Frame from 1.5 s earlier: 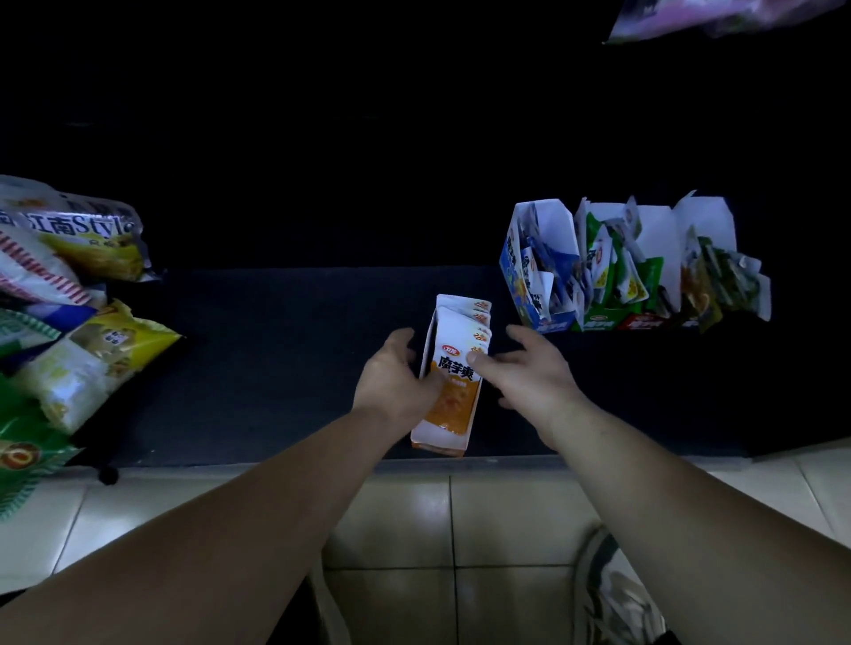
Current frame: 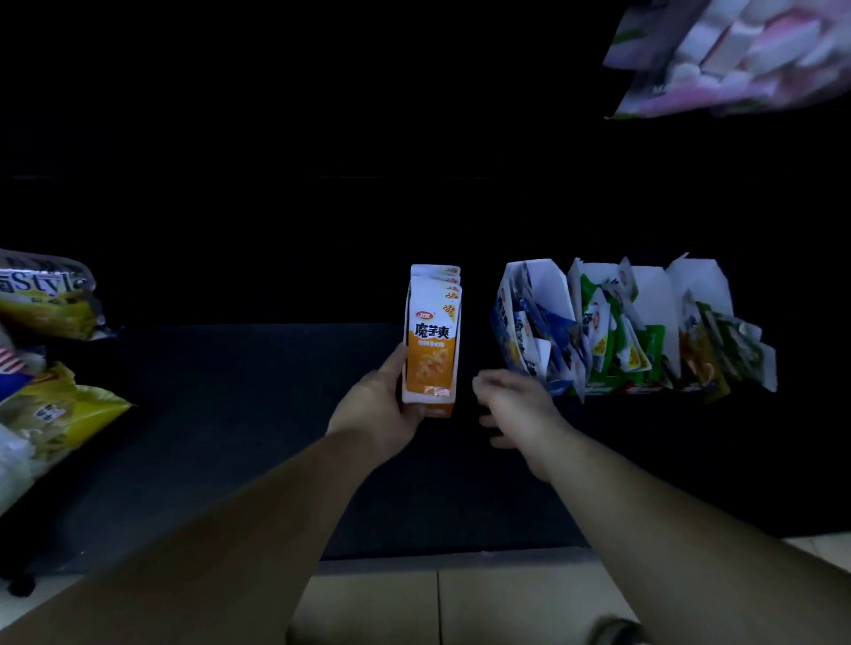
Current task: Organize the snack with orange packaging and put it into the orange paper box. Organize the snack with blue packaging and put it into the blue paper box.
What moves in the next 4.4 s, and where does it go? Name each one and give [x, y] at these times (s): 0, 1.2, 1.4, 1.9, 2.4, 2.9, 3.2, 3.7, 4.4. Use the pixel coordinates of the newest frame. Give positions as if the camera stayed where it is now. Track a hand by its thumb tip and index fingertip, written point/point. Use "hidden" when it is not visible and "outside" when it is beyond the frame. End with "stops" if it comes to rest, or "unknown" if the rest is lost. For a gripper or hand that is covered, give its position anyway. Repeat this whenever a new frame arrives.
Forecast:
blue paper box of snacks: [539, 328] [553, 326] [556, 361] [489, 482] [489, 477] [474, 471] [476, 471] [466, 465] [464, 465]
left hand: [425, 402]/[411, 335] [558, 385]/[540, 385] [556, 417]/[527, 432] [508, 613]/[470, 569] [527, 608]/[469, 448] [475, 450]/[441, 449] [471, 499]/[455, 440] [436, 392]/[425, 426] [441, 530]/[442, 452]
right hand: [474, 376]/[469, 373] [610, 421]/[572, 362] [604, 408]/[593, 405] [524, 512]/[543, 469] [508, 581]/[511, 461] [496, 472]/[497, 471] [490, 442]/[501, 425] [474, 453]/[498, 394] [457, 437]/[492, 404]

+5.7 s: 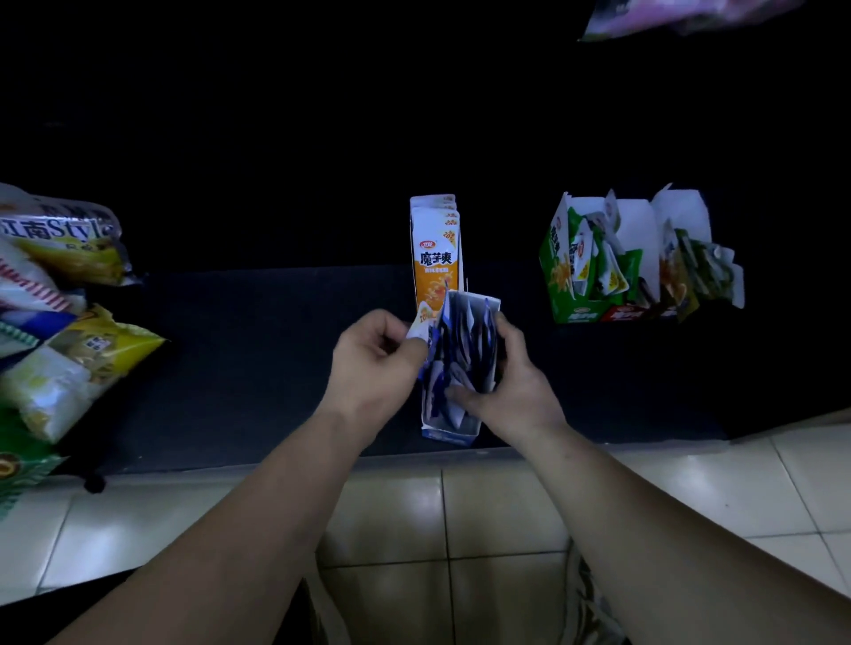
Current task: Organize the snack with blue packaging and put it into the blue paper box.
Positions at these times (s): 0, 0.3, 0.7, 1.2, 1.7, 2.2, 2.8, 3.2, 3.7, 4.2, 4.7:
blue paper box of snacks: [460, 367] [459, 374] [452, 426] [461, 371] [458, 378] [458, 386] [460, 368] [460, 368] [458, 367] [463, 370] [459, 379]
blue snack packet: [427, 334] [397, 342] [444, 352] [463, 399] [414, 374] [459, 372] [455, 401] [454, 430] hidden hidden hidden
blue snack packet: hidden hidden hidden hidden hidden hidden hidden hidden [449, 395] [456, 376] [449, 376]
left hand: [418, 342]/[405, 355] [385, 325]/[374, 322] [429, 339]/[441, 294] [423, 413]/[431, 395] [408, 325]/[432, 325] [459, 346]/[475, 338] [445, 387]/[463, 372] [433, 424]/[455, 415] [424, 415]/[439, 422] [449, 409]/[448, 349] [427, 362]/[448, 351]
right hand: [447, 389]/[493, 310] [468, 388]/[508, 338] [454, 367]/[456, 314] [483, 386]/[500, 396] [453, 406]/[453, 407] [456, 398]/[466, 390] [462, 401]/[460, 393] [462, 433]/[458, 422] [462, 398]/[453, 403] [472, 379]/[473, 385] [480, 352]/[474, 317]

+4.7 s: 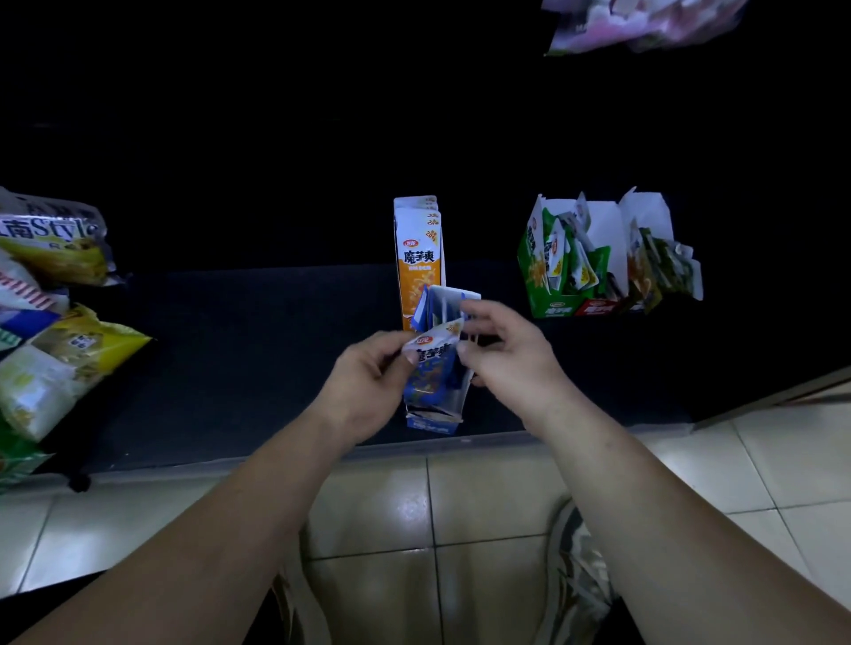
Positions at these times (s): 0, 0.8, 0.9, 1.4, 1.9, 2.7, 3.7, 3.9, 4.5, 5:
blue snack packet: [432, 363] [440, 377] [434, 389] hidden hidden hidden hidden hidden hidden hidden
blue snack packet: hidden hidden hidden hidden [412, 336] [404, 333] [439, 376] [442, 378] [430, 378] [439, 381]
left hand: [412, 351]/[431, 340] [411, 389]/[410, 373] [413, 392]/[409, 375] [420, 369]/[406, 374] [397, 356]/[405, 355] [397, 336]/[386, 338] [427, 369]/[435, 366] [407, 383]/[428, 371] [415, 368]/[429, 380] [409, 335]/[412, 338]
right hand: [461, 340]/[455, 307] [460, 356]/[468, 362] [452, 386]/[449, 388] [431, 403]/[421, 389] [419, 395]/[416, 388] [414, 396]/[412, 388] [447, 375]/[444, 356] [448, 376]/[439, 376] [430, 378]/[417, 378] [446, 351]/[441, 373]

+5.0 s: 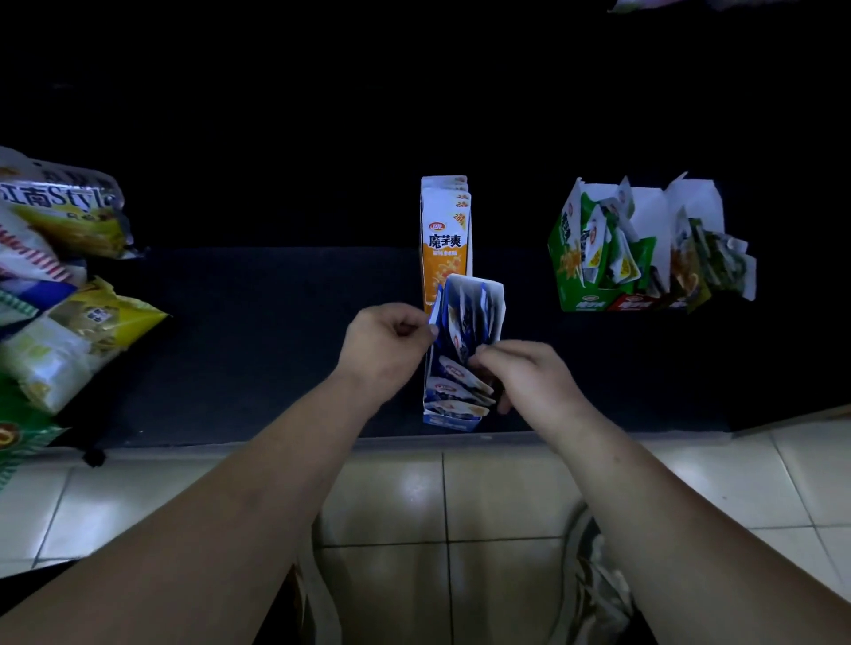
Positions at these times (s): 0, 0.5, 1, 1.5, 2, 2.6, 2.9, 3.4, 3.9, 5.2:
blue paper box of snacks: [464, 352] [465, 355] [466, 385] [466, 385] [462, 371] [465, 349] [468, 352] stops
blue snack packet: [437, 319] [416, 324] [471, 309] [503, 291] [467, 337] [465, 369] [452, 380] [446, 353] [444, 369] hidden
blue snack packet: hidden hidden hidden hidden hidden [445, 325] [448, 339] [452, 311] [468, 338] [461, 379]
left hand: [434, 326]/[437, 328] [392, 271]/[398, 277] [410, 281]/[407, 266] [465, 294]/[496, 276] [416, 367]/[439, 347] [435, 323]/[431, 330] [434, 342]/[435, 334] [443, 293]/[456, 295] [449, 321]/[453, 307] [444, 353]/[448, 378]
right hand: [474, 345]/[467, 368] [453, 375]/[465, 351] [502, 327]/[521, 324] [508, 270]/[510, 257] [479, 328]/[477, 323] [462, 373]/[458, 387] [456, 365]/[437, 374] [473, 353]/[478, 341] [492, 336]/[491, 346] [474, 354]/[472, 379]

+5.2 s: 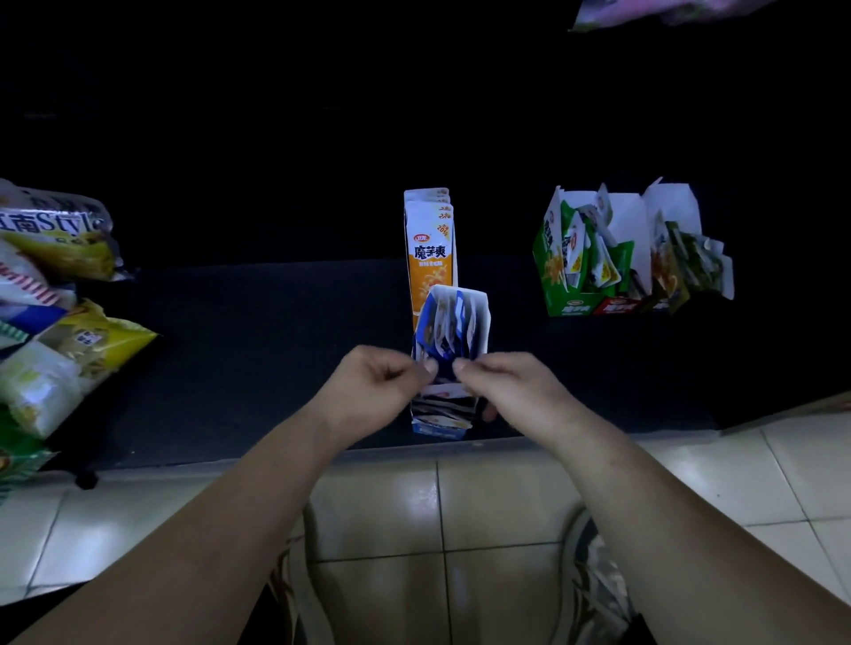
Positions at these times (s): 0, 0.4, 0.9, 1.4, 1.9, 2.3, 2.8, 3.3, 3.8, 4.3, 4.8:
blue snack packet: hidden hidden [430, 321] [389, 274] [434, 258] [475, 286] [455, 329] [461, 368] stops
left hand: [429, 362]/[434, 387] [436, 344]/[412, 337] [415, 320]/[419, 328] [370, 239]/[372, 252] [431, 233]/[441, 235] [449, 301]/[446, 270] [417, 347]/[420, 342] [420, 319]/[424, 329] [434, 323]/[441, 320] [439, 342]/[410, 336] [418, 334]/[414, 339]
right hand: [458, 362]/[457, 387] [467, 331]/[469, 294] [456, 337]/[457, 286] [437, 305]/[440, 251] [422, 288]/[419, 233] [473, 259]/[480, 237] [471, 305]/[452, 289] [467, 340]/[446, 332] [468, 326]/[480, 321] [465, 308]/[467, 288] [461, 305]/[465, 287]

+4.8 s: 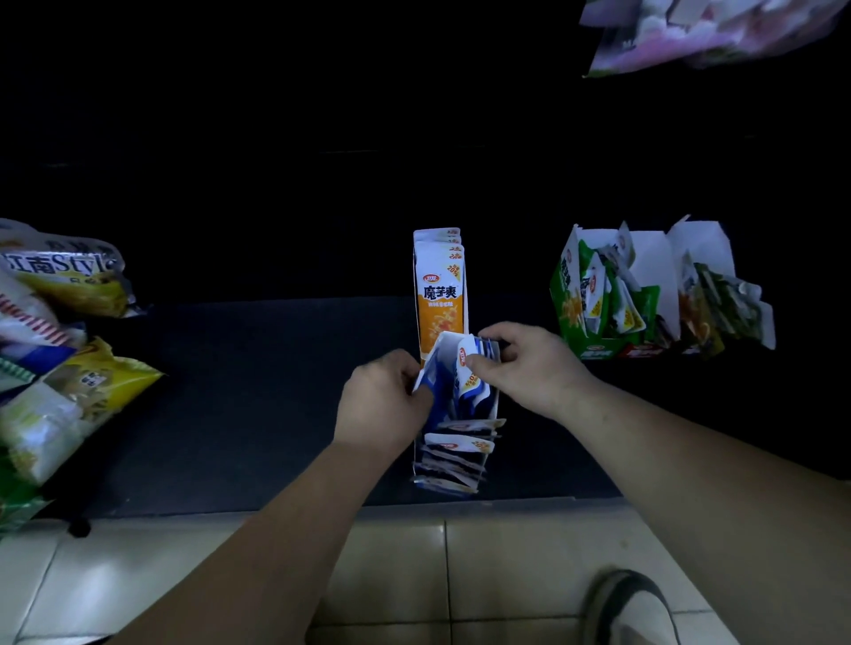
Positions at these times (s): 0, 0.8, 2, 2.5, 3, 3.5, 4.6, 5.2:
blue paper box of snacks: [456, 412] [453, 427] [453, 427] [454, 447] [455, 434] [455, 427] [455, 412] [461, 426]
blue snack packet: [433, 386] [421, 359] [438, 337] [466, 377] [484, 348] [455, 373] [463, 424] hidden
left hand: [423, 384]/[418, 390] [427, 375]/[425, 356] [414, 325]/[432, 303] [413, 367]/[431, 362] [435, 361]/[422, 394] [382, 391]/[390, 384] [439, 377]/[431, 378] [478, 377]/[469, 385]
right hand: [469, 355]/[474, 335] [433, 315]/[437, 317] [479, 310]/[464, 297] [470, 345]/[471, 340] [505, 304]/[507, 311] [466, 339]/[464, 342] [465, 380]/[455, 347] [476, 378]/[453, 347]

